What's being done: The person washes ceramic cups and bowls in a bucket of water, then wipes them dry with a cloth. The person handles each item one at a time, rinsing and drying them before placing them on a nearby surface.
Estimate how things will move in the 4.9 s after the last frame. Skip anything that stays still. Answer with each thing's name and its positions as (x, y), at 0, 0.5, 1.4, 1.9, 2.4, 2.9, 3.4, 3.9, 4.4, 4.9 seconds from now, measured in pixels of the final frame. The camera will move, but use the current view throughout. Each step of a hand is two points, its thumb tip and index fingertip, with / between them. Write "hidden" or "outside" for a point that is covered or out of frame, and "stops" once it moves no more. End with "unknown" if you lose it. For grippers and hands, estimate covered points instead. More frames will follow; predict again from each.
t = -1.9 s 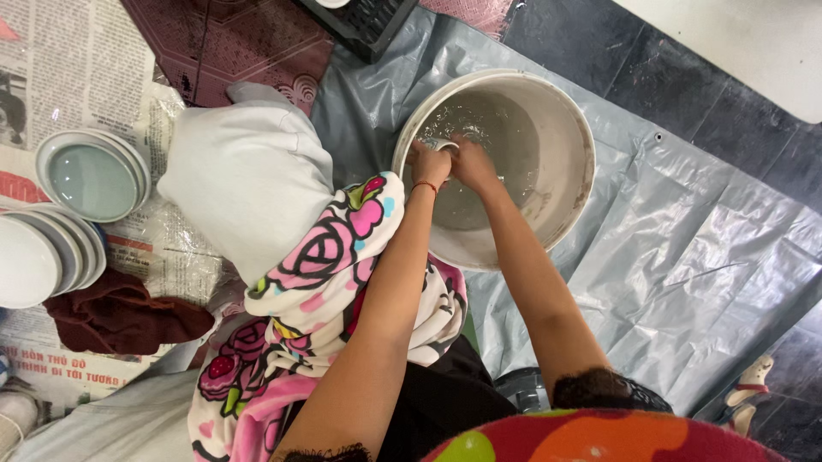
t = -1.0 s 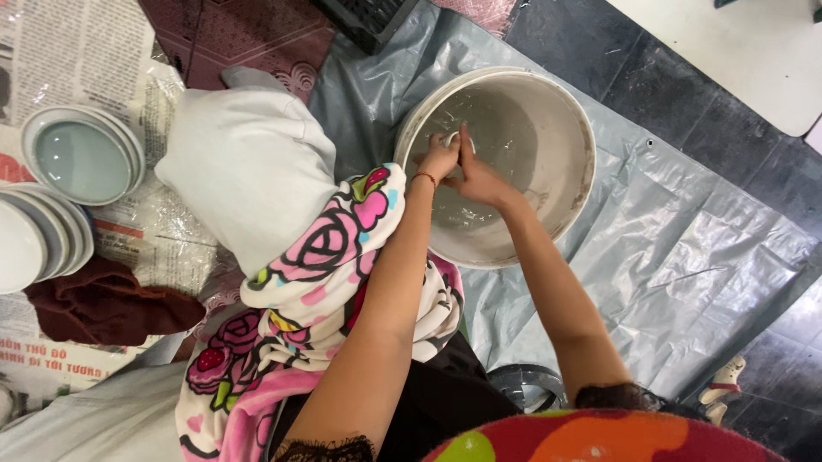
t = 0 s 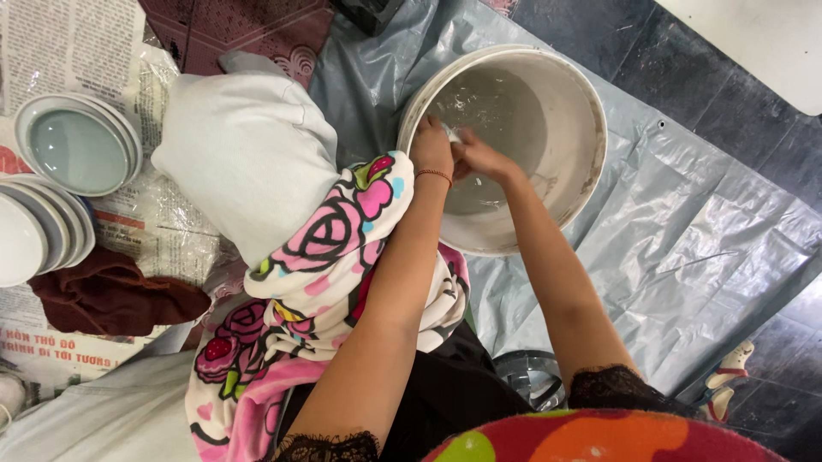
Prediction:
cream ceramic cup with blue emblem: (451, 135) (449, 119) (460, 140) (500, 115) (529, 126) (548, 132) (427, 267) (163, 306) (227, 276) (206, 290)
dark maroon cloth: (116, 298) (116, 298) (116, 298) (116, 298) (116, 298) (116, 298) (116, 298) (120, 294) (126, 360) (236, 255)
left hand: (440, 148)/(429, 118) (450, 142)/(422, 114) (444, 144)/(441, 146) (472, 126)/(456, 112) (495, 106)/(493, 105) (530, 154)/(528, 146) (287, 309)/(250, 303) (96, 326)/(78, 321) (84, 388)/(80, 374) (131, 440)/outside
right hand: (453, 148)/(456, 124) (455, 135)/(458, 113) (453, 145)/(446, 142) (486, 132)/(519, 109) (506, 140)/(553, 114) (561, 125)/(537, 125) (441, 296)/(405, 204) (144, 305)/(154, 287) (208, 260)/(203, 245) (206, 284)/(196, 267)

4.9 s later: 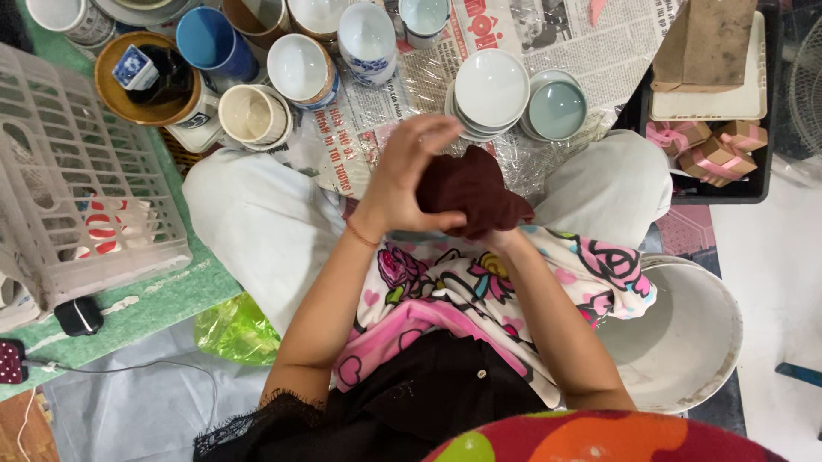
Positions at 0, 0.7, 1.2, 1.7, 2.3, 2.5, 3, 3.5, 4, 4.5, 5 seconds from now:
cream ceramic cup with blue emblem: (445, 188) (444, 178) (458, 193) (473, 209) (465, 196) (474, 192) (467, 197) (495, 209) (483, 201) (463, 196) (451, 188)
dark maroon cloth: (471, 190) (429, 159) (460, 178) (466, 188) (458, 174) (461, 167) (464, 169) (472, 174) (517, 190) (580, 246) (461, 214)
left hand: (466, 217)/(455, 132) (393, 151)/(435, 142) (439, 177)/(470, 139) (460, 184)/(471, 153) (432, 184)/(452, 148) (467, 214)/(460, 176) (443, 173)/(456, 163) (458, 157)/(460, 146) (467, 208)/(477, 172) (437, 163)/(473, 170) (437, 157)/(467, 160)
right hand: (459, 185)/(445, 170) (455, 216)/(456, 193) (481, 196)/(496, 138) (496, 176)/(494, 158) (481, 183)/(493, 139) (510, 168)/(502, 143) (489, 175)/(491, 164) (551, 159)/(519, 187) (560, 196)/(536, 196) (713, 258)/(661, 216) (448, 249)/(463, 200)

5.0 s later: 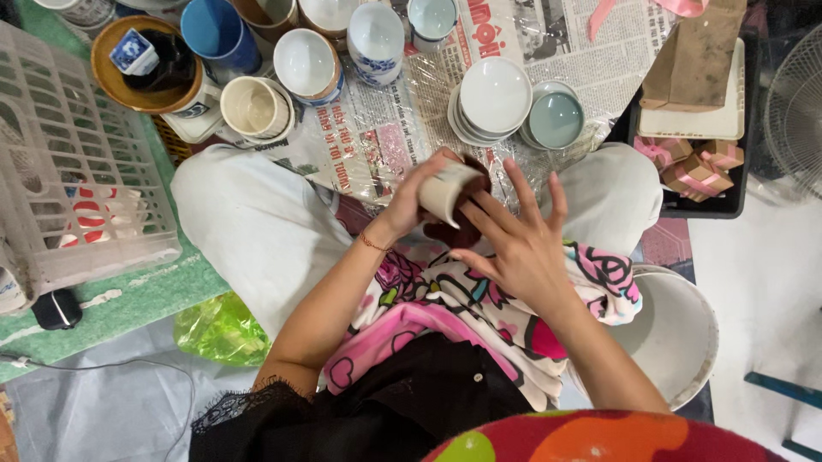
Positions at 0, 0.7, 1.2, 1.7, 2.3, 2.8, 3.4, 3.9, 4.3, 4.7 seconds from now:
cream ceramic cup with blue emblem: (451, 193) (443, 213) (449, 199) (443, 199) (450, 198) (442, 188) (444, 180) (447, 181) (441, 170) (436, 175)
dark maroon cloth: (462, 218) (450, 280) (454, 235) (453, 232) (446, 226) (450, 216) (453, 210) (468, 190) (466, 195) (474, 179)
left hand: (439, 162)/(467, 166) (436, 225)/(438, 180) (429, 186)/(451, 174) (423, 190)/(445, 171) (431, 161)/(454, 177) (424, 160)/(449, 162) (419, 157)/(440, 151) (426, 149)/(443, 192) (411, 162)/(438, 141) (410, 134)/(444, 149)
right hand: (451, 251)/(467, 204) (455, 258)/(448, 202) (444, 262)/(460, 210) (435, 252)/(449, 211) (446, 252)/(456, 199) (445, 243)/(448, 207) (429, 219)/(453, 183) (473, 226)/(449, 190) (435, 215)/(448, 182) (460, 219)/(442, 187)

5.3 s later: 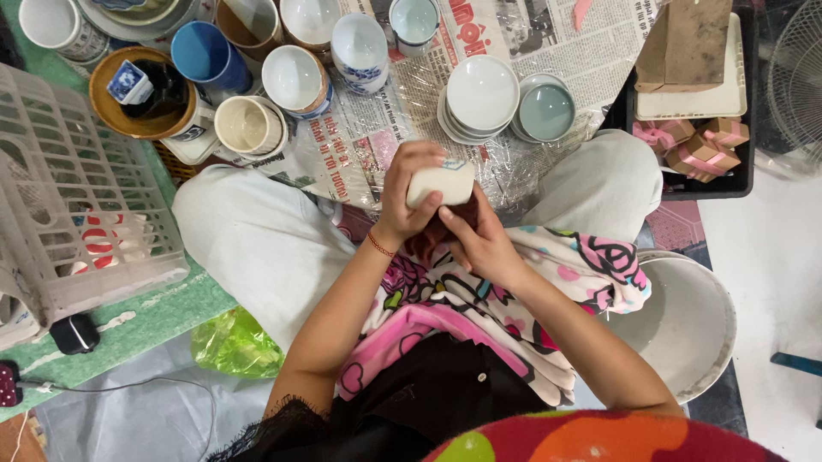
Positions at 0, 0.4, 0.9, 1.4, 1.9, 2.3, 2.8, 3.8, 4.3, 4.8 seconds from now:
cream ceramic cup with blue emblem: (441, 185) (434, 183) (459, 199) (443, 208) (439, 215) (455, 253) (422, 200) (353, 148) (339, 126) (344, 121)
dark maroon cloth: (443, 228) (451, 206) (472, 236) (550, 219) (489, 199) (466, 207) (455, 188) (401, 149) (414, 163) (414, 163)
left hand: (442, 193)/(439, 163) (429, 152)/(442, 156) (446, 207)/(452, 170) (417, 167)/(455, 179) (427, 171)/(463, 180) (430, 189)/(463, 194) (382, 172)/(419, 170) (321, 153)/(350, 137) (339, 150)/(321, 136) (363, 169)/(335, 157)
right hand: (445, 214)/(449, 180) (445, 227)/(442, 188) (461, 242)/(477, 203) (611, 235)/(590, 210) (509, 253)/(508, 182) (477, 255)/(448, 206) (447, 195)/(454, 162) (360, 187)/(355, 159) (349, 158)/(350, 140) (378, 115)/(371, 94)

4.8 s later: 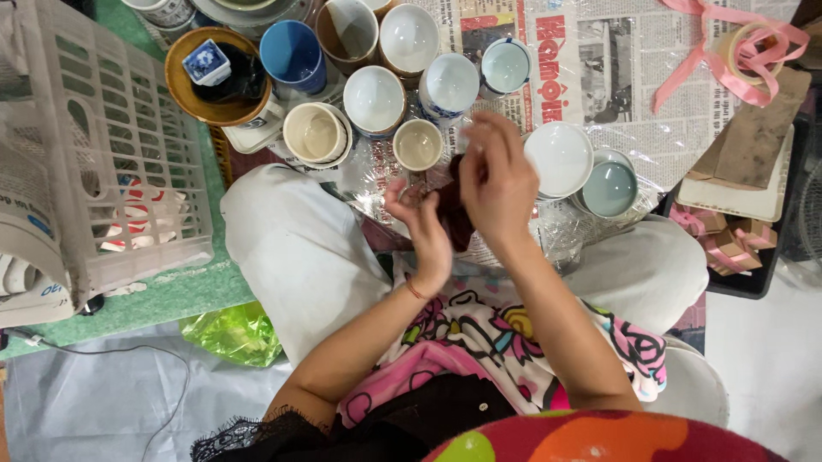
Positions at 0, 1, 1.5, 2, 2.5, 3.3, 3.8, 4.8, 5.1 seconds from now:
pale blue cup with dark blue rim marks: (503, 68) (580, 174) (772, 401) (606, 359) (589, 335) (596, 325) (588, 335) (552, 337) (565, 318)
left hand: (431, 196)/(405, 177) (521, 233)/(512, 170) (751, 399)/(755, 356) (627, 343)/(611, 349) (601, 333)/(575, 316) (594, 327)/(597, 310) (579, 334)/(586, 319) (546, 320)/(541, 318) (557, 320)/(551, 320)
right hand: (468, 153)/(469, 133) (584, 224)/(590, 213) (789, 418)/(793, 395) (607, 367)/(600, 356) (584, 343)/(580, 338) (604, 339)/(606, 334) (599, 347)/(602, 340) (569, 336)/(561, 337) (569, 336)/(561, 335)

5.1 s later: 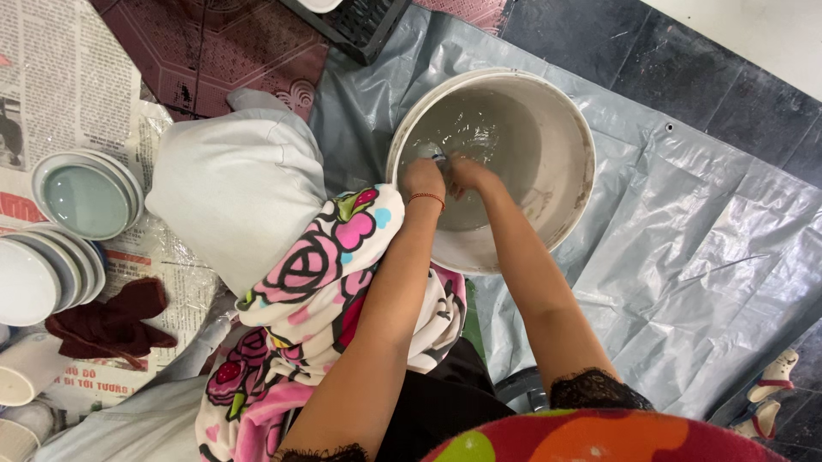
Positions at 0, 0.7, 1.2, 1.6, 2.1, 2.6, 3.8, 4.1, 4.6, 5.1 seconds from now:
pale blue cup with dark blue rim marks: (435, 158) (438, 146) (440, 159) (449, 153) (452, 149) (481, 155) (583, 183) (450, 279) (162, 328) hidden
dark maroon cloth: (112, 323) (112, 323) (112, 323) (112, 323) (112, 323) (112, 323) (112, 323) (112, 323) (121, 321) (117, 378)
left hand: (427, 174)/(427, 177) (421, 151)/(421, 149) (425, 177)/(425, 174) (435, 160)/(433, 161) (446, 163)/(426, 140) (467, 148)/(459, 162) (568, 264)/(568, 235) (244, 349)/(219, 349) (113, 333)/(106, 325) (196, 398)/(180, 388)
right hand: (449, 172)/(447, 177) (450, 152)/(455, 144) (440, 169)/(437, 153) (444, 163)/(443, 156) (447, 163)/(444, 137) (492, 132)/(492, 133) (598, 215)/(610, 184) (471, 307)/(426, 225) (137, 297)/(140, 299) (180, 379)/(155, 388)

